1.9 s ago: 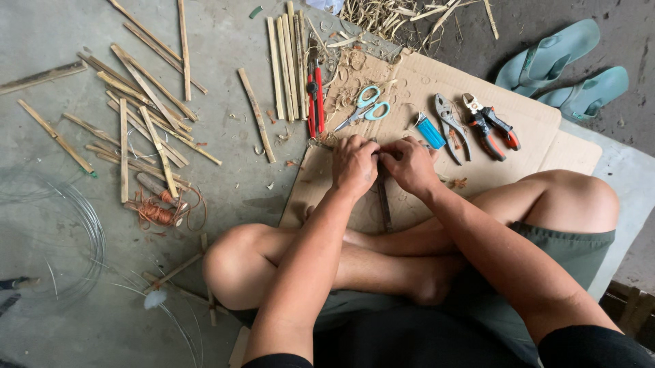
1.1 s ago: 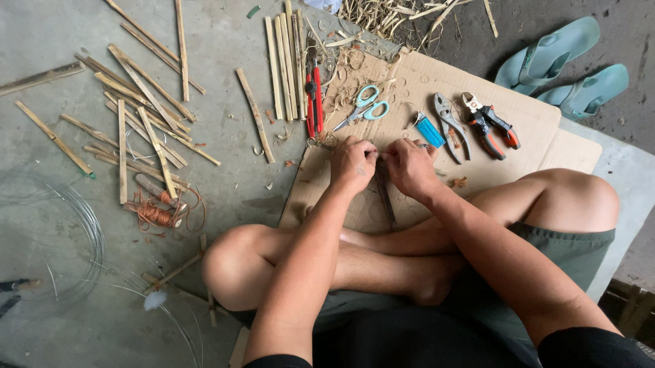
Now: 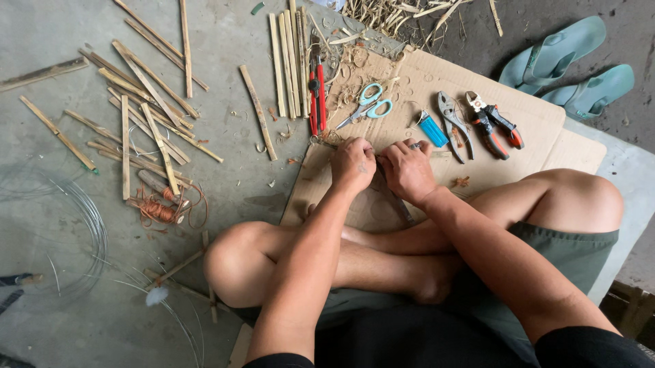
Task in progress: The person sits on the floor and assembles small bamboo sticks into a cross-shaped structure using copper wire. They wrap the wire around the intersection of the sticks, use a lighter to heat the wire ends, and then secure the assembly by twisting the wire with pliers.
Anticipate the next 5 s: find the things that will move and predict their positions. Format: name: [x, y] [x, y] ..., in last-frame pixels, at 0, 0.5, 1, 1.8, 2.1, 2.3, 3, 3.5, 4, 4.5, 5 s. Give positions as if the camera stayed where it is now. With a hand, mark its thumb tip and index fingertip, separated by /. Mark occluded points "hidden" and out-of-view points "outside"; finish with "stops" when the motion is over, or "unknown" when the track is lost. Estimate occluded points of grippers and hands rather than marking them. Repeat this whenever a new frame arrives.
tied bamboo stick cross: [385, 176] [387, 176] [387, 180] [383, 179] [379, 172] [382, 172] [380, 185] [382, 191] [381, 195] [379, 199] [378, 201]
left hand: [370, 148]/[367, 149] [375, 154]/[379, 147] [373, 154]/[377, 129] [371, 153]/[369, 150] [374, 148]/[371, 145] [379, 148]/[377, 144] [376, 151]/[381, 151] [390, 154]/[389, 148] [388, 150]/[389, 147] [394, 153]/[391, 148] [394, 153]/[391, 148]
right hand: [383, 160]/[385, 159] [386, 157]/[386, 152] [387, 155]/[386, 152] [386, 160]/[387, 153] [391, 157]/[397, 138] [388, 158]/[389, 149] [391, 160]/[385, 157] [399, 158]/[401, 154] [400, 157]/[401, 155] [402, 153]/[406, 148] [401, 153]/[407, 152]

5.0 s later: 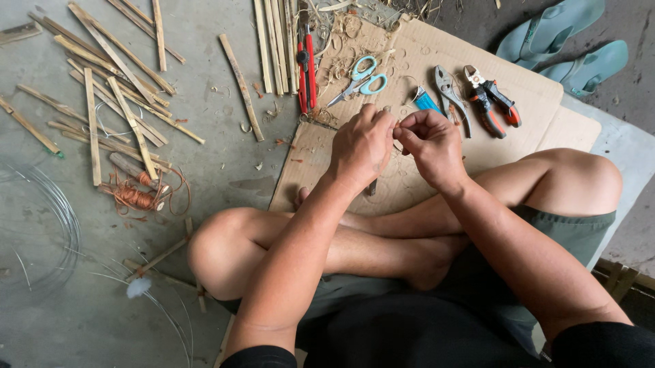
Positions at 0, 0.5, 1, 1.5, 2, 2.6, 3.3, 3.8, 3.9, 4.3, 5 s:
tied bamboo stick cross: [374, 182] [375, 182] [381, 171] [382, 172] [377, 174] [377, 183] [376, 169] [375, 167] stops
left hand: [390, 130]/[388, 124] [390, 130]/[388, 124] [389, 133]/[387, 127] [387, 131]/[386, 126] [385, 135]/[384, 134] [383, 139]/[379, 139] [373, 146]/[371, 139] [371, 145]/[369, 134] [373, 147]/[370, 135] [369, 141]/[366, 140] [365, 144]/[363, 142]
right hand: [398, 130]/[404, 128] [399, 133]/[398, 126] [397, 135]/[399, 131] [396, 135]/[398, 135] [390, 138]/[391, 138] [386, 138]/[387, 140] [380, 141]/[380, 141] stops

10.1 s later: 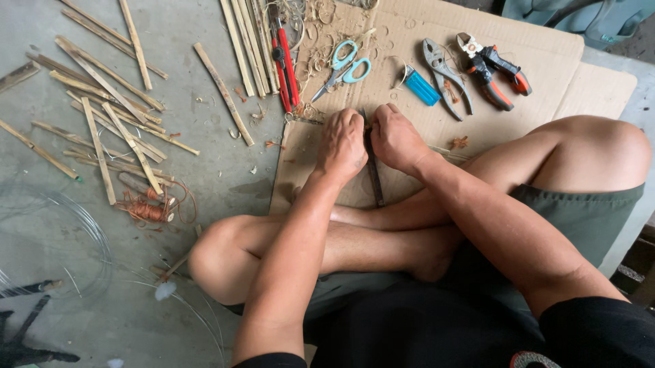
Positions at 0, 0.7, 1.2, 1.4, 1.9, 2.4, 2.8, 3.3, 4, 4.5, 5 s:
tied bamboo stick cross: [370, 155] [365, 155] [368, 155] [369, 155] [368, 146] [362, 119] [344, 99] [354, 96] [370, 91] [378, 100] [386, 109]
blue lighter: [422, 88] [422, 88] [422, 88] [422, 88] [422, 88] [422, 88] [422, 88] [420, 78] [437, 100] [406, 100] [409, 126]
left hand: [354, 133]/[357, 125] [357, 127]/[357, 128] [358, 124]/[356, 124] [357, 123]/[355, 121] [353, 124]/[350, 125] [352, 116]/[323, 90] [337, 98]/[342, 93] [347, 100]/[352, 89] [357, 92]/[374, 73] [365, 91]/[372, 82] [381, 98]/[382, 95]
right hand: [375, 126]/[376, 122] [370, 126]/[369, 120] [370, 122]/[371, 119] [366, 123]/[370, 118] [384, 113]/[384, 107] [387, 129]/[389, 119] [424, 74]/[424, 68] [430, 84]/[434, 70] [431, 75]/[422, 69] [407, 90]/[407, 83] [400, 111]/[391, 95]

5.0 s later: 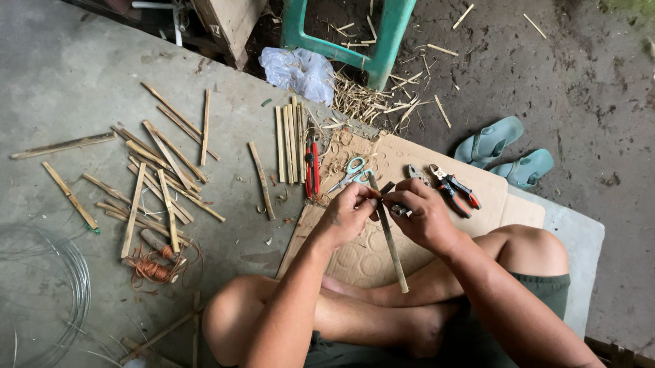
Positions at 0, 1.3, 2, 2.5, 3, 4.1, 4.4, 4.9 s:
tied bamboo stick cross: [380, 208] [383, 204] [386, 208] [387, 209] [387, 210] [386, 206] [385, 197] [376, 186]
blue lighter: [402, 211] [409, 207] [407, 213] [406, 213] [401, 214] [407, 220] [414, 221] [425, 195]
left hand: [375, 202]/[375, 201] [379, 195]/[378, 197] [384, 200]/[382, 198] [385, 201]/[382, 199] [385, 201]/[382, 200] [382, 197]/[381, 199] [378, 200]/[382, 198] [372, 193]/[378, 186]
right hand: [391, 208]/[387, 195] [418, 189]/[396, 193] [415, 195]/[401, 214] [417, 197]/[404, 214] [411, 195]/[401, 215] [401, 224]/[394, 215] [399, 229]/[397, 223] [413, 199]/[413, 193]

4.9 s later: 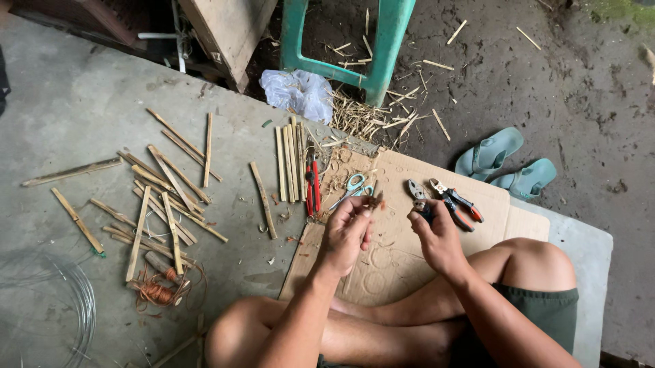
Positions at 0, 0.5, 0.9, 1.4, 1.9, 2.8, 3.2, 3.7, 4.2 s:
tied bamboo stick cross: [374, 204] [365, 196] [367, 196] [368, 198] [368, 199] [372, 211] [352, 203] [343, 207] [356, 215]
blue lighter: [423, 212] [389, 220] [380, 221] [381, 218] [383, 217] [424, 226] [406, 230] [396, 222] [401, 229]
left hand: [369, 211]/[375, 204] [361, 204]/[358, 199] [361, 204]/[358, 200] [362, 207]/[359, 204] [361, 207]/[359, 203] [362, 213]/[368, 212] [342, 202]/[345, 205] [334, 202]/[336, 201] [347, 217]/[342, 210]
right hand: [411, 216]/[411, 210] [397, 203]/[381, 219] [390, 203]/[375, 218] [390, 200]/[377, 215] [392, 200]/[378, 215] [442, 213]/[420, 214] [407, 217]/[398, 216] [397, 225]/[400, 213] [406, 217]/[410, 210]

